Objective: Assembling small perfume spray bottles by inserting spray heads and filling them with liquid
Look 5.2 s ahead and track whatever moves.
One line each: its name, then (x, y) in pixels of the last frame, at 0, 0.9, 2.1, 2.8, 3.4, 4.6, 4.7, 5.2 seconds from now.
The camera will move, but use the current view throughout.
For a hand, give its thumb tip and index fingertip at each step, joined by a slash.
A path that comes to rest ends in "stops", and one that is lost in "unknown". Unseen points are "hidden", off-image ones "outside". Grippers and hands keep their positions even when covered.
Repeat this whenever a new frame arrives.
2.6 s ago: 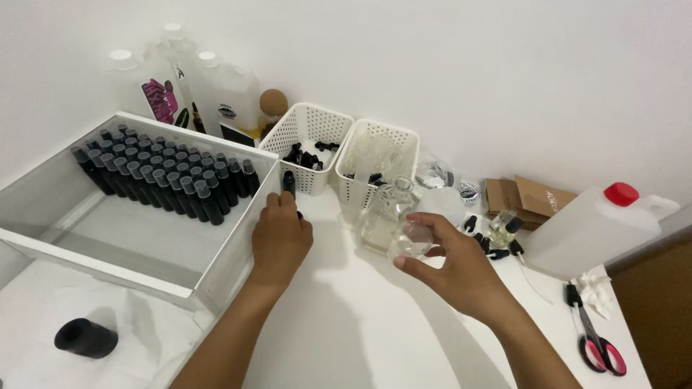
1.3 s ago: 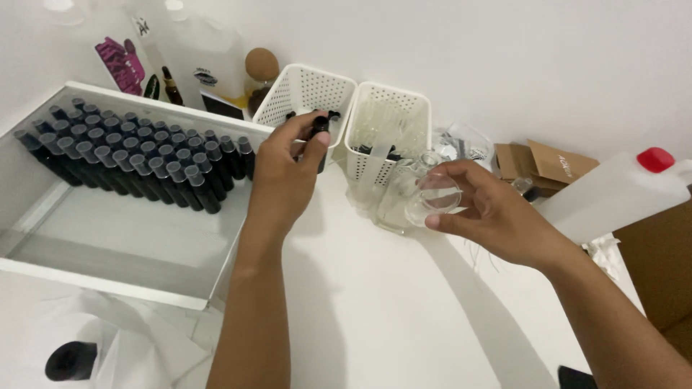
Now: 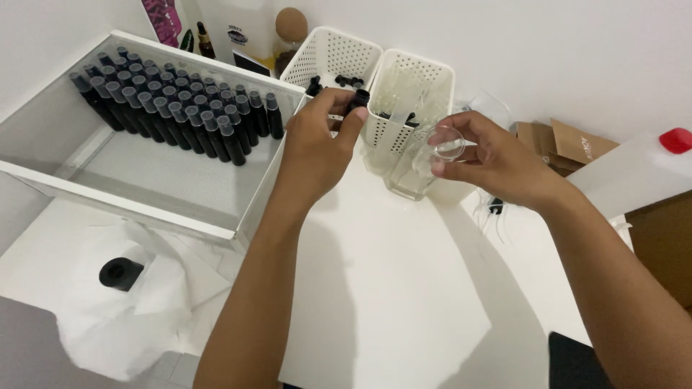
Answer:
small black bottle: (356, 108) (362, 93) (381, 88) (377, 86) (376, 86) stops
small glass beaker: (441, 151) (453, 130) (413, 58) (405, 54) (401, 53) (397, 53) (397, 54) (389, 54)
left hand: (360, 108)/(358, 99) (362, 104)/(364, 78) (379, 97)/(380, 73) (376, 93)/(379, 70) (374, 93)/(377, 72) stops
right hand: (438, 173)/(440, 129) (450, 142)/(451, 103) (412, 74)/(412, 26) (411, 73)/(405, 23) (409, 70)/(395, 26) (408, 71)/(392, 27) (407, 71)/(392, 25) (405, 70)/(380, 28)

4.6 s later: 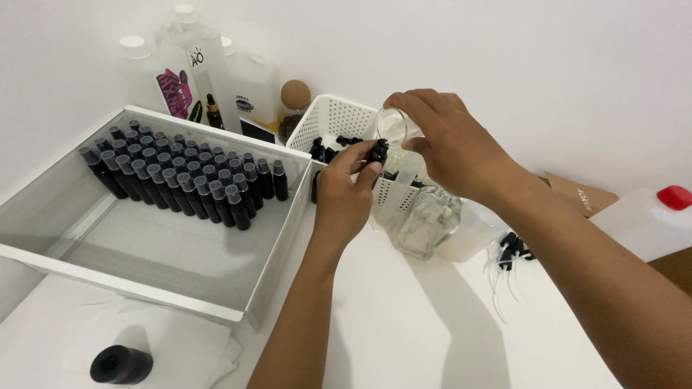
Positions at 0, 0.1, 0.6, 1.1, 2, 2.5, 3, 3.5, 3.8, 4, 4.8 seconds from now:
small black bottle: (376, 156) (376, 156) (373, 157) (371, 158) (367, 152) (368, 156) (363, 153) (370, 157) (366, 152) (359, 150) (355, 159)
small glass beaker: (398, 129) (397, 129) (390, 129) (386, 129) (467, 306) (485, 332) stops
black spray head with tube: hidden hidden hidden hidden (617, 289) (617, 289) (608, 289) (635, 179) (478, 116) (472, 107) (382, 129)
left hand: (375, 162)/(375, 141) (374, 162)/(376, 143) (373, 162)/(373, 141) (371, 164)/(371, 145) (367, 159)/(362, 135) (369, 158)/(363, 137) (366, 157)/(359, 135) (371, 166)/(368, 143) (367, 162)/(366, 139) (361, 160)/(358, 138) (369, 155)/(369, 139)
right hand: (409, 143)/(391, 105) (407, 143)/(391, 103) (406, 143)/(381, 107) (406, 141)/(376, 112) (463, 327)/(469, 280) (556, 301)/(555, 281) (603, 297)/(613, 289) (614, 187)/(643, 173) (476, 132)/(480, 107) (468, 121)/(475, 98) (380, 141)/(384, 137)

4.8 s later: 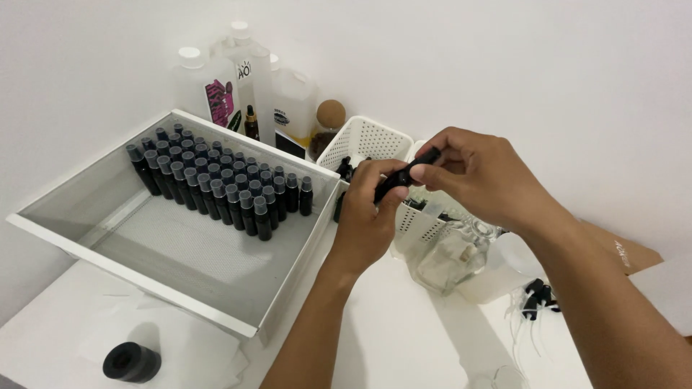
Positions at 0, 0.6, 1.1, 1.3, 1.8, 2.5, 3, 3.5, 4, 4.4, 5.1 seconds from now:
small black bottle: (388, 186) (380, 184) (390, 192) (389, 188) (396, 187) (393, 187) (404, 188) (388, 167) (499, 199) (522, 199) (529, 193)
black spray head with tube: (422, 162) (413, 157) (429, 174) (427, 167) (433, 167) (425, 162) (437, 168) (399, 144) (526, 147) (554, 146) (566, 141)
left hand: (403, 184)/(403, 168) (399, 177)/(396, 163) (413, 187)/(409, 172) (407, 180)/(407, 168) (416, 182)/(411, 168) (411, 185)/(407, 170) (418, 188)/(409, 174) (400, 170)/(387, 148) (393, 115)/(402, 113) (380, 169)/(390, 167) (382, 176)/(383, 179)
right hand: (415, 172)/(420, 168) (390, 152)/(410, 155) (408, 166)/(438, 191) (421, 175)/(416, 161) (424, 177)/(421, 168) (411, 167)/(420, 163) (413, 169)/(422, 169) (453, 158)/(441, 149) (505, 205)/(504, 183) (530, 204)/(528, 186) (539, 196)/(531, 179)

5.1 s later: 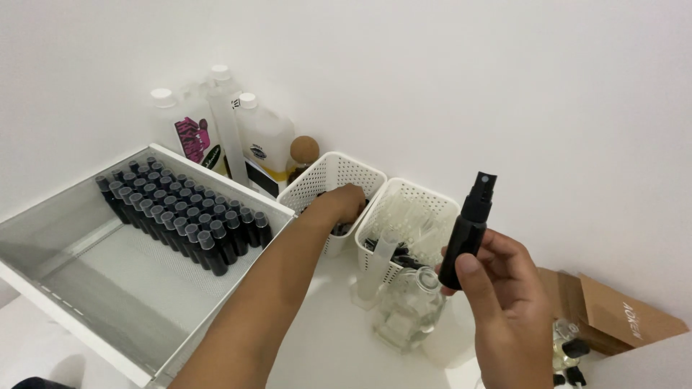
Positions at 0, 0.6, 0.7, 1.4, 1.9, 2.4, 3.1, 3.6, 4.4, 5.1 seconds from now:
small black bottle: (462, 251) (408, 253) (397, 256) (355, 267) (281, 225) (247, 239) (247, 242) (243, 245) (236, 251) (236, 251)
black spray head with tube: (480, 196) (396, 211) (384, 213) (363, 227) (285, 186) (250, 207) (246, 227) (242, 230) (235, 235) (235, 235)
small clear plastic cap: hidden (369, 178) (371, 189) (359, 226) (284, 179) (250, 202) (246, 225) (242, 227) (234, 232) (234, 232)
clear glass bottle: (409, 309) (409, 309) (409, 309) (409, 309) (409, 309) (409, 309) (409, 309) (409, 309) (409, 309) (392, 324)
left hand: (353, 217)/(356, 219) (364, 176)/(372, 163) (365, 192)/(373, 177) (372, 195)/(381, 221) (289, 161)/(299, 172) (264, 212)/(235, 224) (249, 238)/(251, 224) (300, 242)/(302, 229) (355, 307)/(361, 283) (342, 319)/(347, 294)
right hand: (468, 256)/(470, 235) (410, 264)/(412, 239) (400, 265)/(401, 238) (374, 273)/(409, 273) (465, 279)/(485, 267) (519, 284)/(528, 269) (529, 283)/(535, 273) (536, 284)/(536, 272) (401, 323)/(451, 283) (377, 339)/(433, 298)

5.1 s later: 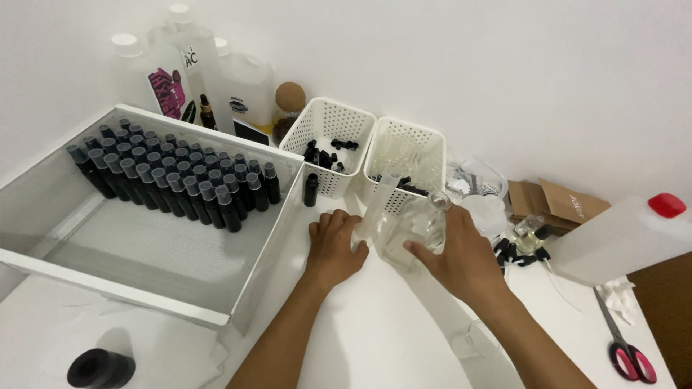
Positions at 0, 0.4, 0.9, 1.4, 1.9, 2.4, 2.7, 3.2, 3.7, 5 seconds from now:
clear glass bottle: (416, 232) (418, 248) (457, 218) (452, 222) (462, 210) (470, 208) stops
right hand: (409, 245)/(446, 206) (404, 256)/(444, 222) (446, 213)/(476, 154) (418, 214)/(417, 167) (419, 209)/(412, 160) (417, 203)/(410, 160) (418, 200)/(409, 159) (417, 198)/(407, 159) stops

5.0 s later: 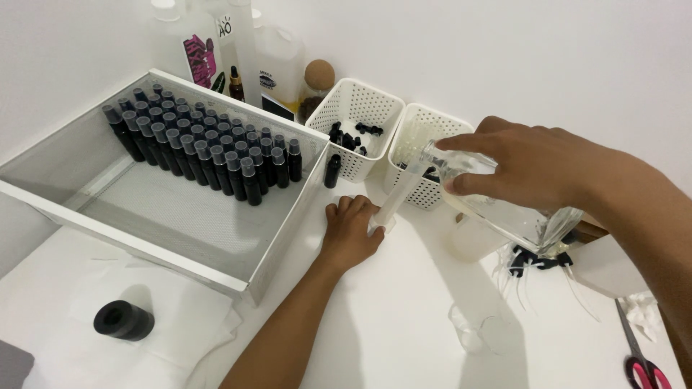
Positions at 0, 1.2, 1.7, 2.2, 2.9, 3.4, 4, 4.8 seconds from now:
clear glass bottle: (504, 198) (502, 197) (460, 221) (431, 221) (438, 215) stops
translucent plastic squeeze bottle: (472, 240) (472, 240) (472, 240) (472, 240) (472, 240) (472, 240) (567, 236) (500, 236)
right hand: (447, 180)/(439, 144) (445, 181)/(439, 144) (437, 213)/(458, 168) (426, 223)/(461, 188) (442, 228)/(477, 202) (530, 234)/(551, 222) (538, 245)/(563, 217) (471, 250)/(513, 225)

